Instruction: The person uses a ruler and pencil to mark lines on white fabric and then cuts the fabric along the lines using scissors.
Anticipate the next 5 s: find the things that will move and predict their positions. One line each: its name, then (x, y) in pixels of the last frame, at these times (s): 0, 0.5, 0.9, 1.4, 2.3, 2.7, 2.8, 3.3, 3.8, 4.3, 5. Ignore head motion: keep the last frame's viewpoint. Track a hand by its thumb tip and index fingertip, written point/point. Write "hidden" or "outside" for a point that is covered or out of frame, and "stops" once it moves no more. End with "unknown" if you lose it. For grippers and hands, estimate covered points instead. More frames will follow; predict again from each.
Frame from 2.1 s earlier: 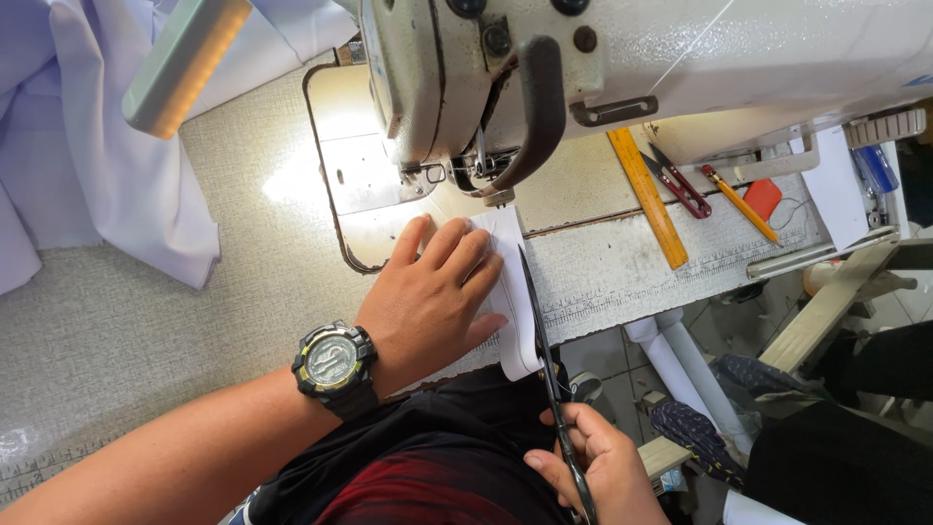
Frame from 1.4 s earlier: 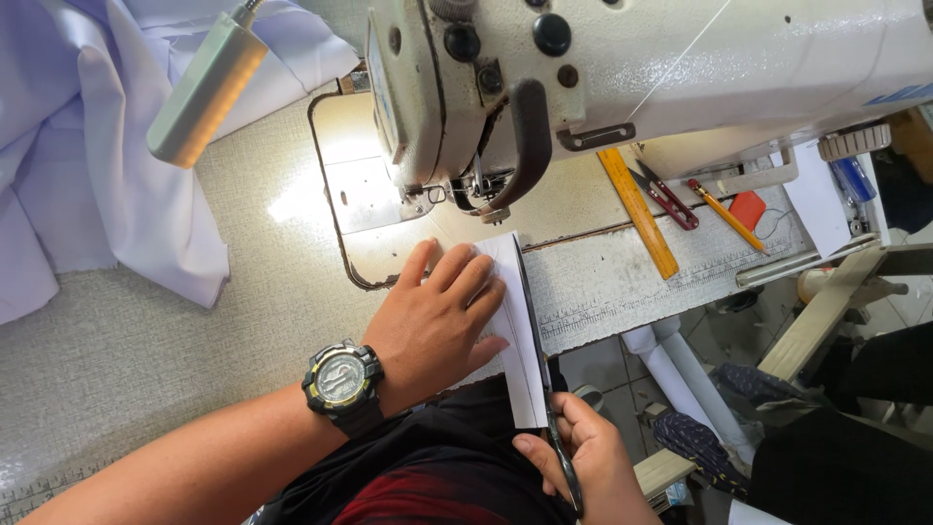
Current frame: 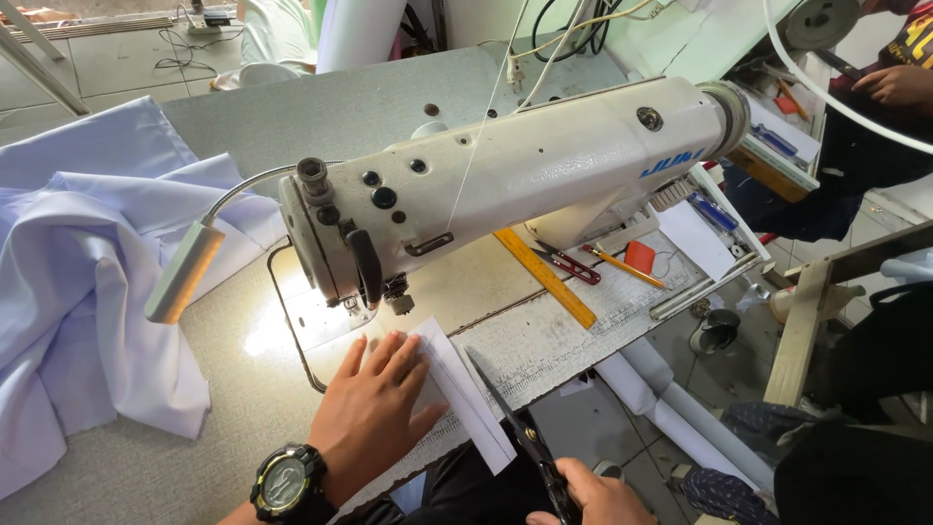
large black scissors: (526, 436) (490, 382) (504, 383) (488, 343) (467, 316) stops
white fabric strip: (461, 397) (464, 391) (470, 407) (466, 415) (482, 388) (482, 389) (481, 392) stops
left hand: (446, 409)/(427, 355) (449, 413)/(433, 356) (453, 420)/(443, 367) (448, 425)/(444, 367) (455, 421)/(448, 388) (466, 418)/(456, 400) (461, 413)/(453, 390) (455, 429)/(458, 361) (453, 429)/(456, 365) (455, 426)/(457, 362) (457, 418)/(455, 363)
right hand: (531, 508)/(543, 475) (498, 456)/(513, 401) (509, 459)/(516, 417) (481, 368)/(468, 362) (452, 325)/(451, 331) (449, 329)/(451, 334) stops

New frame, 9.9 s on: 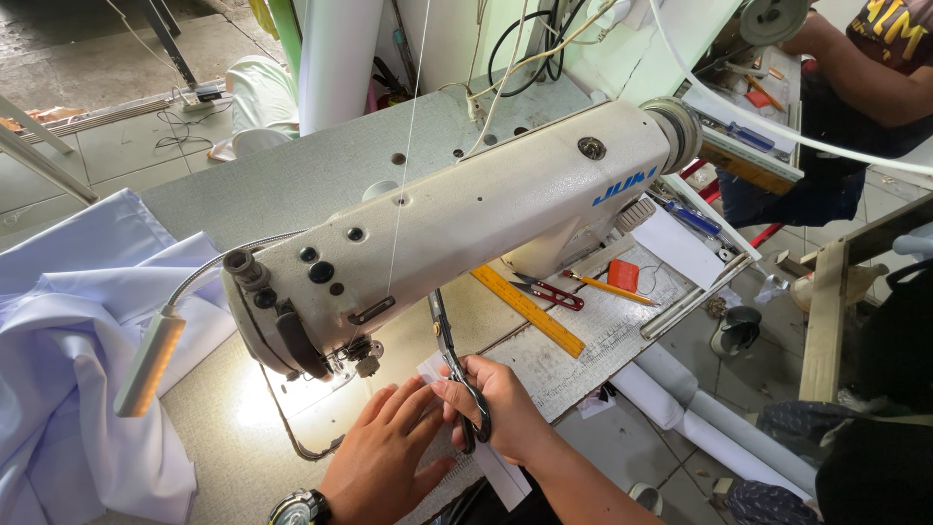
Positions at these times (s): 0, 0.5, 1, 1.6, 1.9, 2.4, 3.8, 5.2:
white fabric strip: (475, 439) (475, 439) (475, 438) (475, 438) (476, 438) (476, 440) (489, 459) (490, 461)
right hand: (435, 382)/(438, 379) (436, 382)/(438, 378) (436, 382)/(438, 377) (436, 382)/(438, 378) (436, 382)/(439, 378) (435, 381)/(437, 379) (425, 396)/(440, 397) (427, 394)/(441, 398)

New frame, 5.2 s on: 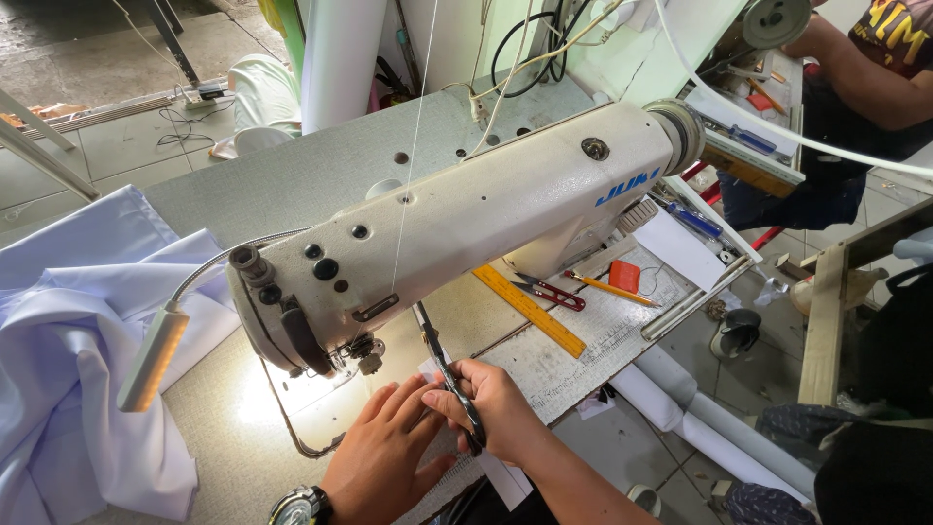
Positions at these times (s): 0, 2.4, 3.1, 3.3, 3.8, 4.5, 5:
large black scissors: (446, 376) hidden outside outside outside outside outside
white fabric strip: (488, 461) (433, 385) stops
left hand: (450, 462)/(450, 409) (441, 443)/(426, 387) (440, 442)/(424, 390) (441, 443)/(424, 390) (440, 442)/(424, 390) (447, 451)/(431, 391) (450, 458)/(433, 404)

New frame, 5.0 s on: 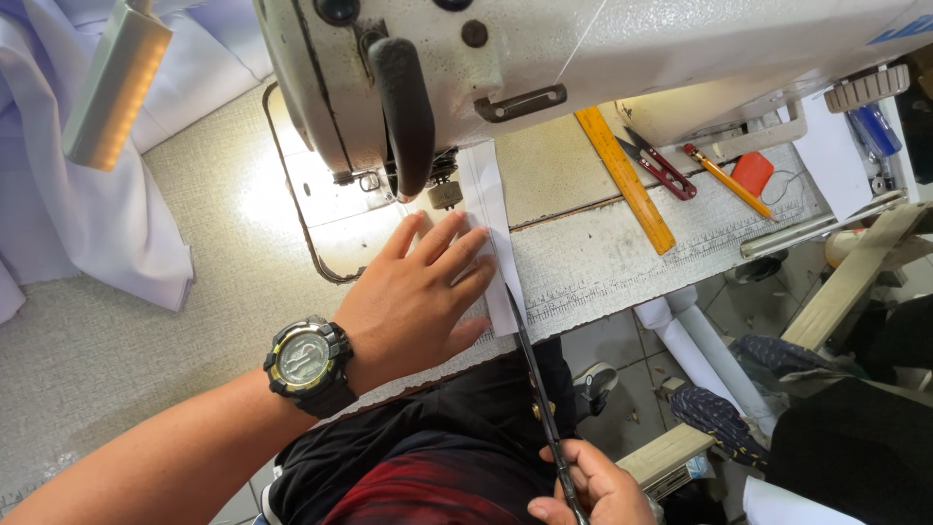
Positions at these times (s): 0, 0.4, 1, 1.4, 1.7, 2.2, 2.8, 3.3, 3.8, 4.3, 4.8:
large black scissors: (544, 407) (542, 400) (539, 400) (539, 398) (535, 395) (530, 388) (526, 381) stops
white fabric strip: (493, 238) (495, 242) (497, 261) (498, 264) (501, 271) (508, 277) (499, 274) (497, 274) (494, 279) (500, 301) (496, 305)
left hand: (491, 326)/(486, 262) (493, 332)/(490, 265) (478, 304)/(482, 250) (476, 306)/(482, 255) (476, 311)/(487, 259) (497, 282)/(482, 218) (478, 250)/(471, 269) (487, 261)/(466, 279) (486, 270)/(468, 287) (488, 270)/(468, 292) (479, 254)/(465, 276)
right hand: (531, 504)/(540, 455) (527, 491)/(535, 450) (526, 492)/(534, 449) (524, 493)/(535, 448) (517, 469)/(527, 435) unknown

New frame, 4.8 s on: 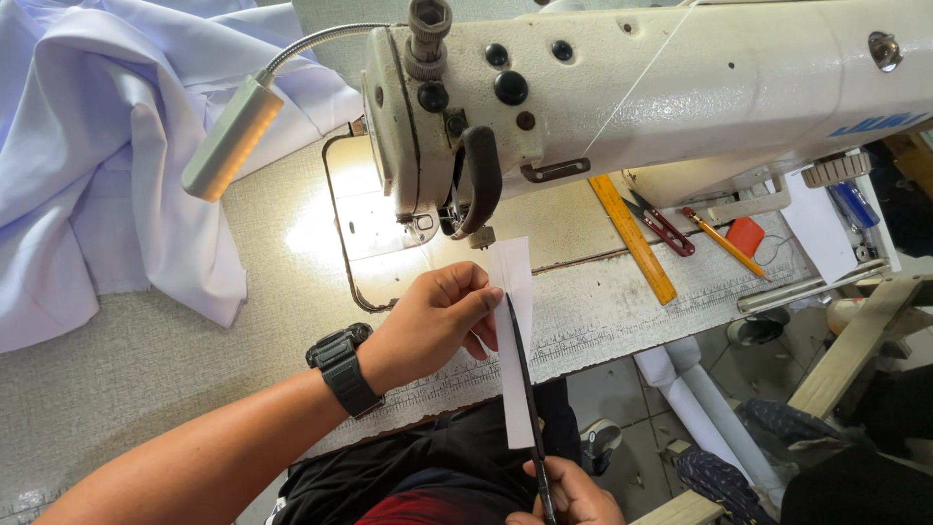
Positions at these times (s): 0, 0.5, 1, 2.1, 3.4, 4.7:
large black scissors: (534, 417) (530, 409) (524, 399) (514, 381) (596, 347) (659, 263)
white fabric strip: (513, 341) (513, 351) (509, 355) (499, 348) (530, 290) (524, 283)
narrow white fabric strip: hidden hidden hidden hidden (479, 279) (480, 239)
left hand: (499, 294)/(486, 313) (501, 301)/(485, 319) (494, 285)/(483, 306) (479, 267)/(470, 287) (511, 355)/(542, 310) (500, 337)/(518, 304)
right hand: (505, 515)/(523, 465) (499, 500)/(517, 454) (500, 492)/(518, 444) (493, 462)/(509, 413) (566, 407)/(569, 385) (544, 286)/(531, 265)

